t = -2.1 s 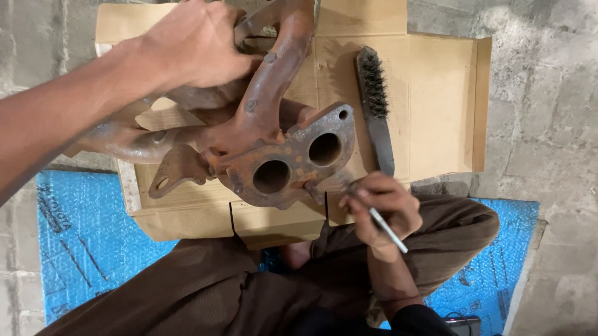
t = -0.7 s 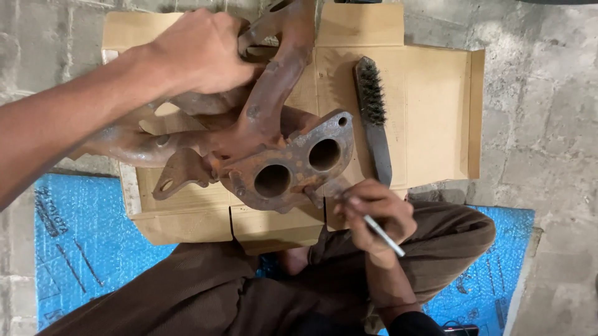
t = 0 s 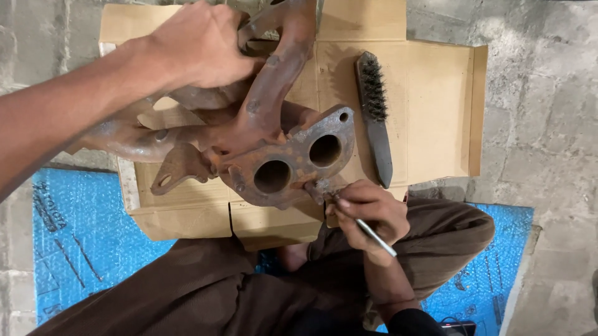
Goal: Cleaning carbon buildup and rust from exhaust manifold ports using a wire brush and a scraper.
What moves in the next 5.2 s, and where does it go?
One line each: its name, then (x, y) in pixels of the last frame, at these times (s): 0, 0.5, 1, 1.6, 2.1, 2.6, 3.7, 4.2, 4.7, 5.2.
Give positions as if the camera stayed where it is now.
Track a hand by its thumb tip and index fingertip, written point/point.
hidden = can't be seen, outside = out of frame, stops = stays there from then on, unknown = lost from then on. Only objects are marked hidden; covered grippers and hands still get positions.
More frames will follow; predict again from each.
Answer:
small metal-handled wire brush: (358, 220) (367, 219) (372, 218) (375, 214) (369, 217) (367, 218) (379, 208) (378, 208) (386, 209) (368, 214)
left hand: (247, 51)/(222, 62) (257, 57)/(225, 53) (258, 58)/(228, 55) (262, 61)/(235, 48) (265, 64)/(234, 52) (263, 66)/(238, 54) (249, 66)/(230, 57) (254, 70)/(243, 50) stops
right hand: (343, 208)/(351, 205) (352, 204)/(362, 203) (356, 202)/(364, 204) (354, 205)/(362, 205) (352, 202)/(361, 203) (352, 202)/(362, 202) (358, 195)/(367, 198) (356, 197)/(365, 199) (368, 198)/(384, 197) (348, 200)/(360, 200)

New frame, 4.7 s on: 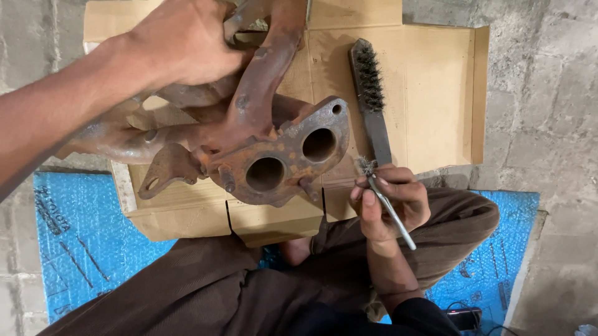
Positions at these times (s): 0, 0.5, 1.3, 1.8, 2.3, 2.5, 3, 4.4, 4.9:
small metal-handled wire brush: (385, 203) (367, 208) (377, 204) (375, 203) (374, 206) (373, 205) (370, 208) (385, 200) (374, 203)
left hand: (248, 57)/(229, 41) (248, 57)/(230, 40) (250, 57)/(232, 40) (251, 56)/(232, 35) (251, 53)/(232, 25) (253, 55)/(234, 22) (251, 55)/(235, 20) (234, 40)/(220, 43) (249, 46)/(207, 42)
right hand: (366, 192)/(384, 190) (346, 193)/(359, 193) (351, 192)/(361, 192) (347, 194)/(358, 192) (347, 194)/(358, 193) (348, 193)/(359, 192) (348, 191)/(359, 193) (364, 183)/(375, 184) (349, 194)/(360, 193)

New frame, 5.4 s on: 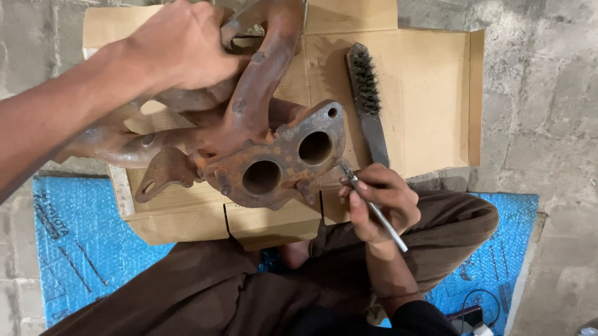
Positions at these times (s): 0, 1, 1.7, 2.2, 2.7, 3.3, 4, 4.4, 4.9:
small metal-handled wire brush: (372, 205) (369, 204) (356, 211) (352, 212) (354, 214) (360, 208) (368, 207) (350, 215) (344, 215)
left hand: (239, 59)/(215, 52) (252, 61)/(223, 45) (243, 61)/(225, 46) (239, 61)/(228, 35) (226, 53)/(221, 48) (246, 54)/(212, 51) (223, 42)/(196, 59) (235, 54)/(219, 49) (246, 54)/(218, 46)
right hand: (345, 197)/(358, 195) (344, 199)/(354, 193) (342, 199)/(347, 195) (336, 202)/(343, 198) (337, 202)/(344, 199) (340, 201)/(346, 196) (343, 200)/(351, 193) (335, 203)/(342, 195) (331, 205)/(340, 199)

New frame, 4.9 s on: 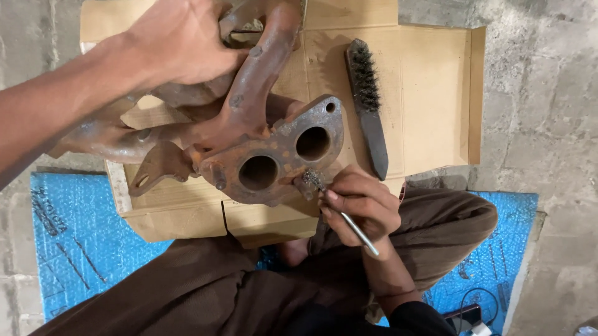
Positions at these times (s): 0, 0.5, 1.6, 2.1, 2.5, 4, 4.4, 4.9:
small metal-handled wire brush: (342, 213) (348, 214) (344, 212) (349, 206) (371, 202) (373, 210) (350, 217) (353, 214)
left hand: (242, 52)/(215, 44) (220, 36)/(208, 42) (242, 48)/(202, 43) (234, 44)/(208, 28) (235, 45)/(203, 45) (209, 31)/(191, 48) (205, 24)/(191, 47) (199, 27)/(193, 41)
right hand: (329, 203)/(338, 197) (331, 201)/(341, 200) (329, 203)/(334, 194) (332, 199)/(336, 188) (344, 195)/(352, 183) (348, 193)/(349, 183) (334, 198)/(336, 189) (331, 201)/(336, 192)

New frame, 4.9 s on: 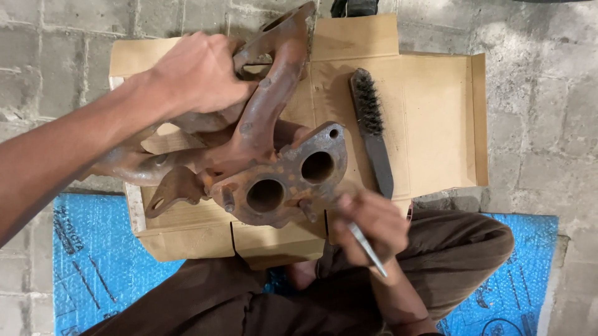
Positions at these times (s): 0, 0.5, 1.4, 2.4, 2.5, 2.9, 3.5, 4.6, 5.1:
rusty exhaust manifold: (244, 147) (246, 148) (250, 140) (258, 138) (259, 139) (260, 136) (255, 138) stops
small metal-handled wire brush: (357, 233) (356, 240) (343, 242) (341, 238) (339, 242) (369, 225) (353, 234) (351, 232) (359, 231)
left hand: (221, 68)/(216, 80) (222, 65)/(220, 80) (219, 75)/(220, 80) (266, 84)/(236, 75) (266, 82)/(237, 74) (265, 78)/(237, 77) (241, 76)/(229, 76) (229, 72)/(223, 78) (239, 80)/(219, 77)
right hand: (336, 221)/(340, 213) (336, 227)/(339, 218) (321, 227)/(323, 223) (319, 228)/(321, 221) (320, 228)/(323, 219) (352, 210)/(358, 206) (333, 222)/(338, 219) (334, 218)/(338, 214) (338, 216)/(341, 214)

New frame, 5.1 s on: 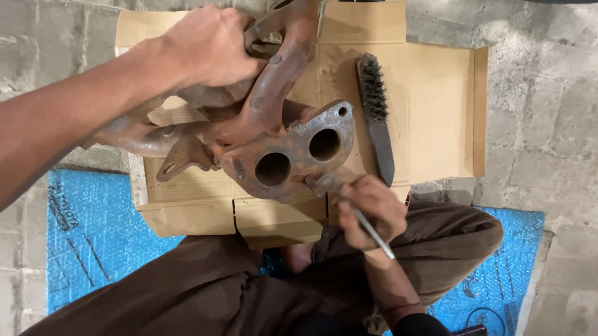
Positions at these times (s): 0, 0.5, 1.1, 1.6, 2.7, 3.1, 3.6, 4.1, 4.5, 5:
rusty exhaust manifold: (254, 122) (253, 118) (253, 121) (257, 118) (264, 134) (263, 124) (264, 125) (265, 113) (264, 120) (259, 109)
small metal-handled wire brush: (360, 217) (368, 215) (351, 222) (356, 224) (364, 207) (366, 200) (354, 178) (346, 159) (369, 191) (360, 190)
left hand: (243, 57)/(221, 52) (249, 54)/(228, 42) (259, 57)/(243, 33) (254, 50)/(229, 35) (267, 48)/(251, 10) (271, 43)/(257, 8) (272, 41)/(257, 2) (277, 32)/outside (272, 37)/outside (251, 29)/outside
right hand: (340, 202)/(343, 200) (343, 198)/(348, 201) (334, 206)/(340, 205) (341, 205)/(346, 202) (343, 191)/(346, 180) (350, 188)/(353, 178) (351, 184)/(353, 172) (351, 173)/(355, 159) (352, 173)/(365, 160) (340, 172)/(348, 158)

